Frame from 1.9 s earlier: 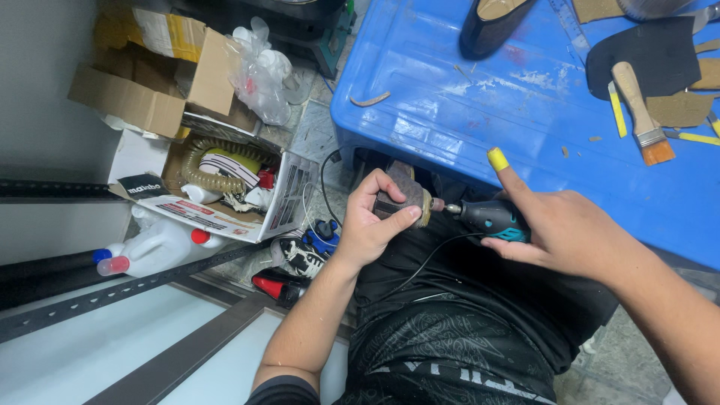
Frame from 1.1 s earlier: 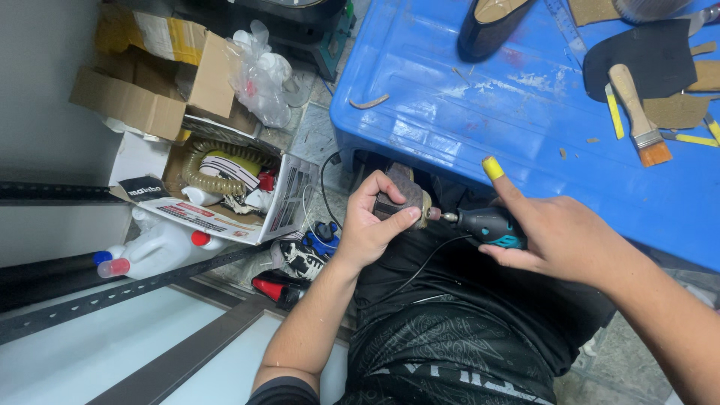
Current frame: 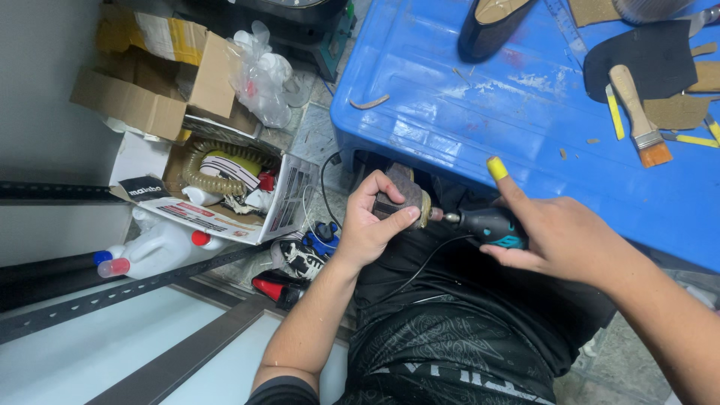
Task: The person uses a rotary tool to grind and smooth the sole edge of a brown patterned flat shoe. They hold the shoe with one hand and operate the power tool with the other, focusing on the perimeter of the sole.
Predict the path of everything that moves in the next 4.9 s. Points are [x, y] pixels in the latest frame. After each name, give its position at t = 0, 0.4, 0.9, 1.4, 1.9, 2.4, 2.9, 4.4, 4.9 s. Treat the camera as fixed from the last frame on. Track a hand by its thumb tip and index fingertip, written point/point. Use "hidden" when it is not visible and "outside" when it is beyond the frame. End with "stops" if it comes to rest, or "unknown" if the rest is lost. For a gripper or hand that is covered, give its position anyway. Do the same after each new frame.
brown patterned flat shoe: [407, 195] [408, 197] [408, 197] [407, 196] [407, 195] [407, 192] [404, 187] [406, 190] [424, 184]
black and teal rotary tool: [495, 226] [495, 218] [493, 220] [490, 229] [490, 230] [495, 228] [506, 202] [494, 214] [533, 191]
left hand: [413, 212]/[395, 202] [416, 214]/[397, 204] [416, 214]/[397, 204] [415, 214]/[397, 203] [415, 212]/[396, 201] [412, 205]/[395, 197] [415, 176]/[403, 153] [419, 177]/[408, 155] [435, 160]/[426, 126]
right hand: [485, 256]/[491, 160] [484, 248]/[498, 147] [482, 251]/[491, 150] [481, 259]/[488, 158] [480, 260]/[484, 161] [485, 258]/[494, 158] [494, 230]/[517, 122] [487, 242]/[496, 141] [520, 221]/[559, 112]

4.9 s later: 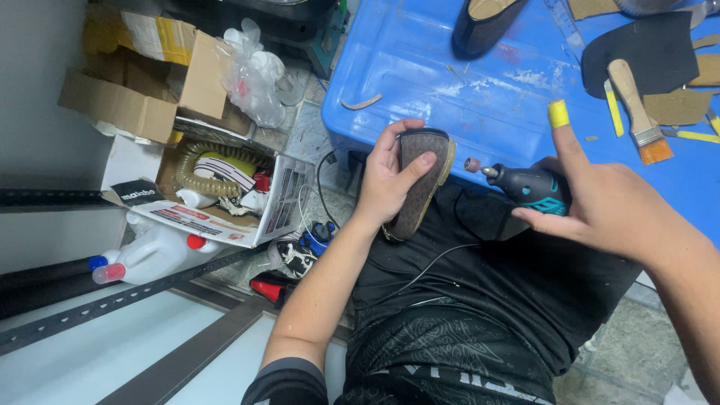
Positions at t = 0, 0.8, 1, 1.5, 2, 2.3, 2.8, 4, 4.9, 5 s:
black and teal rotary tool: [531, 188] [517, 182] [516, 181] [511, 184] [509, 188] [509, 189] [511, 184] [502, 196] [502, 196] [497, 203]
right hand: [517, 219]/[557, 106] [503, 211]/[529, 103] [502, 210]/[527, 102] [499, 212]/[521, 109] [497, 216]/[518, 114] [501, 218]/[521, 117] [498, 213]/[522, 109] [495, 225]/[509, 128] [494, 225]/[509, 128] [490, 230]/[501, 134]

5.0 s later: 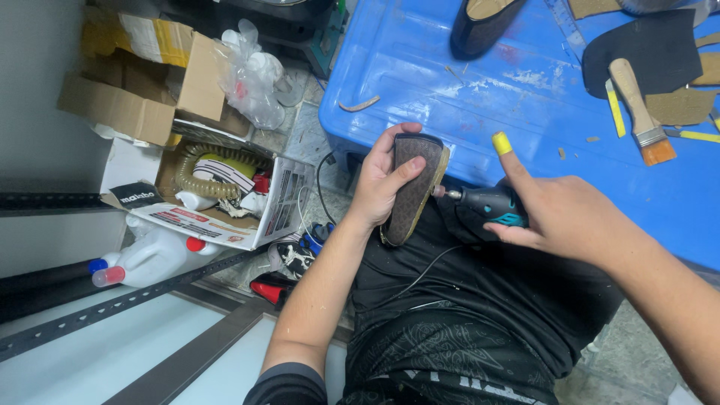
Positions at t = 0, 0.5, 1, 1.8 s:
black and teal rotary tool: [496, 205] [508, 194] [509, 187] [503, 196]
right hand: [489, 232]/[499, 135] [496, 224]/[516, 120] [496, 216]/[517, 114] [493, 225]/[506, 124]

